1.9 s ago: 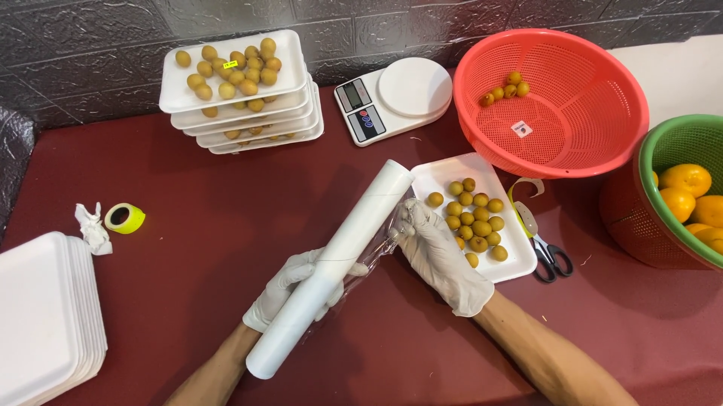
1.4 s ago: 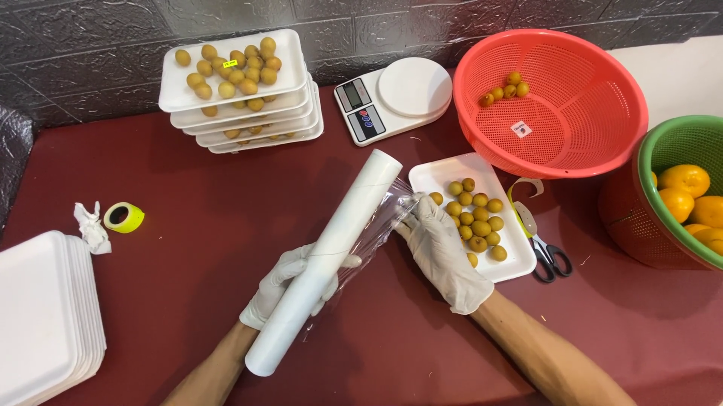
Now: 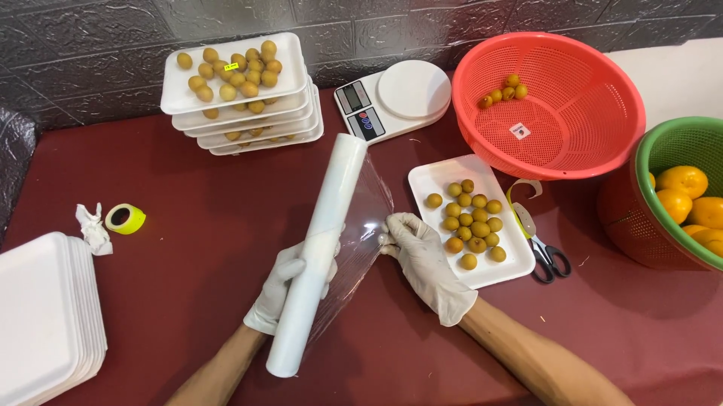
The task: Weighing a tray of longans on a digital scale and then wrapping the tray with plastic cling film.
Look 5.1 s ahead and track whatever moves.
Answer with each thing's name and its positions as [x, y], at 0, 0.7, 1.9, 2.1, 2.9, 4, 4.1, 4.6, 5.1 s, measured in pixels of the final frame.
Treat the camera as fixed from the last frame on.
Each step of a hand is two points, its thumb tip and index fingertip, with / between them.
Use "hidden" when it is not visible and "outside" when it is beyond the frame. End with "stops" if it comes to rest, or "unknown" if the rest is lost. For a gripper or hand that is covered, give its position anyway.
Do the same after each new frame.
roll of plastic cling film: [319, 254] [311, 250] [275, 224] [274, 225] [267, 221] [317, 245] [316, 246] [311, 243] [299, 249]
left hand: [308, 250]/[338, 241] [308, 257]/[328, 243] [274, 231]/[284, 209] [271, 230]/[288, 214] [264, 217]/[276, 212] [324, 230]/[305, 212] [324, 229]/[304, 212] [323, 232]/[297, 210] [302, 241]/[285, 196]
right hand: [388, 217]/[388, 224] [386, 221]/[379, 226] [358, 264]/[347, 246] [354, 276]/[332, 260] [351, 311]/[342, 275] [367, 247]/[377, 206] [361, 258]/[358, 218] [350, 293]/[346, 239] [353, 298]/[348, 240]

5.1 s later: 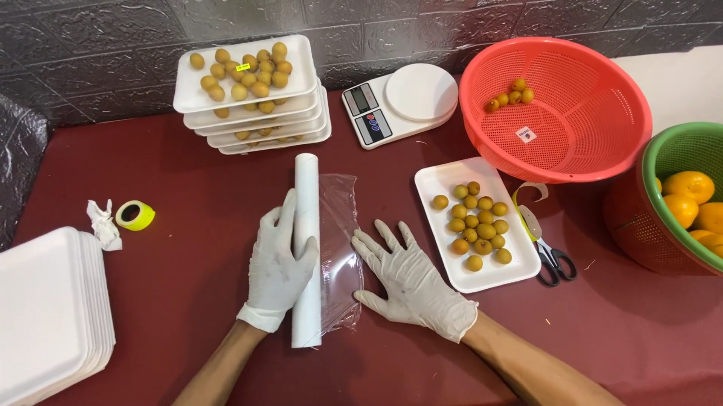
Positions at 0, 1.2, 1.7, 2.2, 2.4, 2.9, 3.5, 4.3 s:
roll of plastic cling film: [306, 248] [271, 254] [272, 256] [271, 255] [270, 256] [270, 258] [261, 257] [259, 257]
left hand: [310, 241]/[294, 195] [286, 241]/[269, 202] [285, 242]/[267, 203] [283, 242]/[264, 205] [283, 241]/[261, 203] [283, 243]/[263, 196] [268, 224]/[251, 216] [277, 237]/[251, 198]
right hand: [358, 298]/[354, 241] [359, 294]/[360, 235] [321, 274]/[327, 196] [337, 278]/[339, 186] [340, 276]/[338, 185] [354, 273]/[346, 182] [355, 272]/[347, 184] [372, 328]/[348, 220]

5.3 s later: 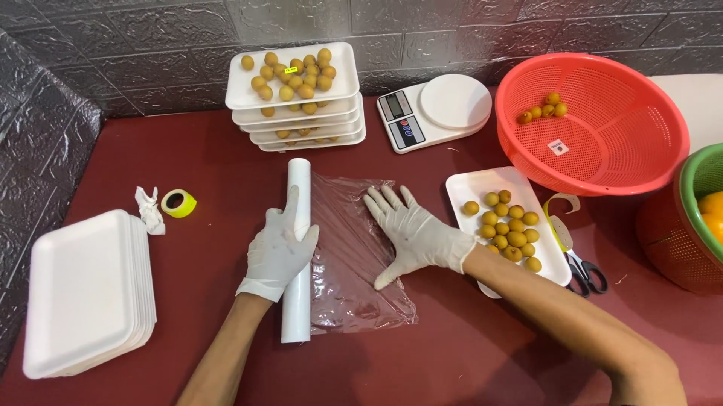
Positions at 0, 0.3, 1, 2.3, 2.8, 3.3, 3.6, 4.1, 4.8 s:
left hand: [316, 228]/[294, 193] [316, 228]/[293, 194] [321, 227]/[318, 200] [329, 245]/[316, 200] stops
right hand: [377, 296]/[368, 199] [396, 287]/[382, 192] [419, 283]/[400, 187] [394, 259]/[389, 174] [398, 248]/[397, 167] [422, 311]/[405, 218] [432, 321]/[413, 220] [435, 328]/[415, 221] [416, 288]/[406, 194]

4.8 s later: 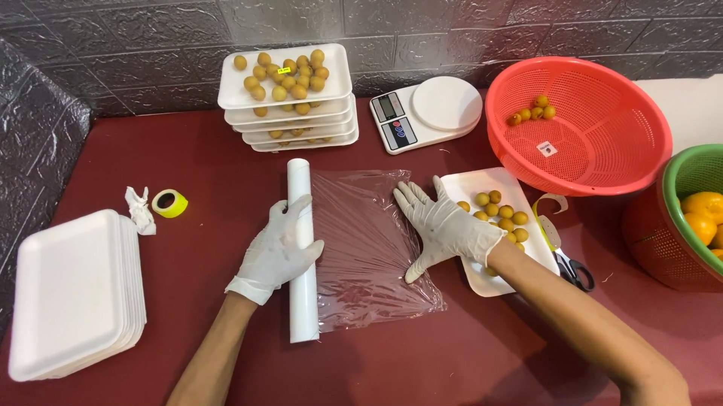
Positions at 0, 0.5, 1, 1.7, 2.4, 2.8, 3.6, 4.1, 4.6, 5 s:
white foam tray of longans: [498, 230] [498, 230] [498, 230] [498, 230] [496, 230] [473, 233] [368, 235] stops
left hand: [323, 245]/[308, 201] [327, 236]/[303, 187] [355, 222]/[348, 206] [458, 231]/[450, 233] [459, 232]/[451, 235] [427, 235]/[424, 238] [321, 242]/[322, 249] [320, 237]/[317, 244] [319, 243]/[316, 248] [320, 245]/[318, 251]
right hand: [407, 287]/[397, 194] [448, 220]/[454, 165] [545, 229]/[544, 213] [544, 232]/[539, 215] [542, 229]/[542, 223] [518, 235]/[520, 230] [405, 234]/[410, 229] stops

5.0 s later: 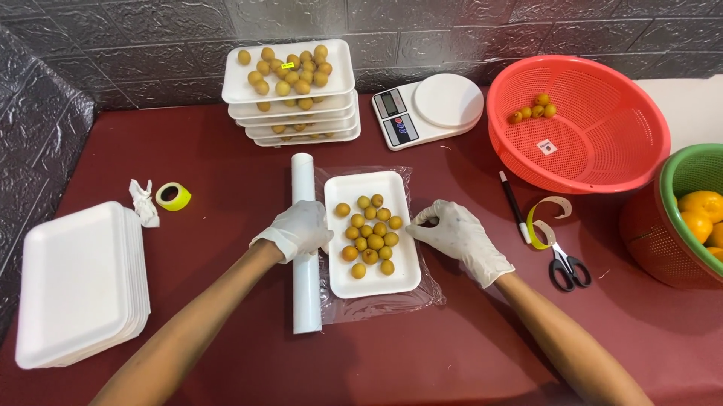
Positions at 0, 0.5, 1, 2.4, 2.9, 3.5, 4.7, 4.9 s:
roll of plastic cling film: [305, 241] [305, 241] [305, 241] [285, 243] [269, 246] [250, 250] [218, 252] [213, 250]
left hand: [323, 240]/[321, 246] [323, 238]/[320, 243] [316, 211]/[295, 205] [278, 219]/[293, 222] [298, 224]/[282, 227] [259, 225]/[258, 228] [237, 229]/[228, 232] [231, 227]/[230, 230]
right hand: [408, 232]/[413, 227] [406, 235]/[412, 229] [397, 233]/[396, 205] [332, 263]/[321, 219] stops

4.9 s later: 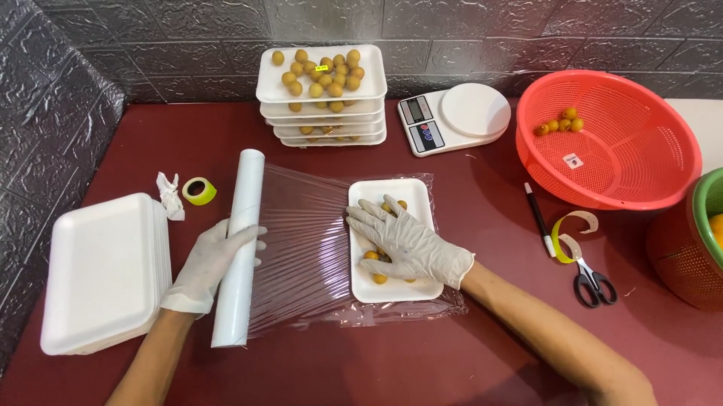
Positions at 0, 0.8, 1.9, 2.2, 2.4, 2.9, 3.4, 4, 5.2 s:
roll of plastic cling film: [241, 246] [338, 208] [454, 229] [454, 230] [454, 232] [457, 234] stops
left hand: [262, 224]/[257, 227] [349, 184]/[341, 166] [362, 177]/[361, 165] [357, 174]/[359, 163] [356, 174]/[356, 156] [360, 181]/[369, 178] [342, 184]/[357, 165] [356, 354]/[363, 316] [385, 268]/[399, 243]
right hand: [359, 268]/[349, 223] [377, 226]/[363, 197] [426, 209]/[443, 209] [428, 211]/[446, 208] [424, 214]/[448, 207] [434, 217]/[456, 198] [435, 221]/[461, 194] [444, 219]/[461, 192] [444, 213]/[458, 184]

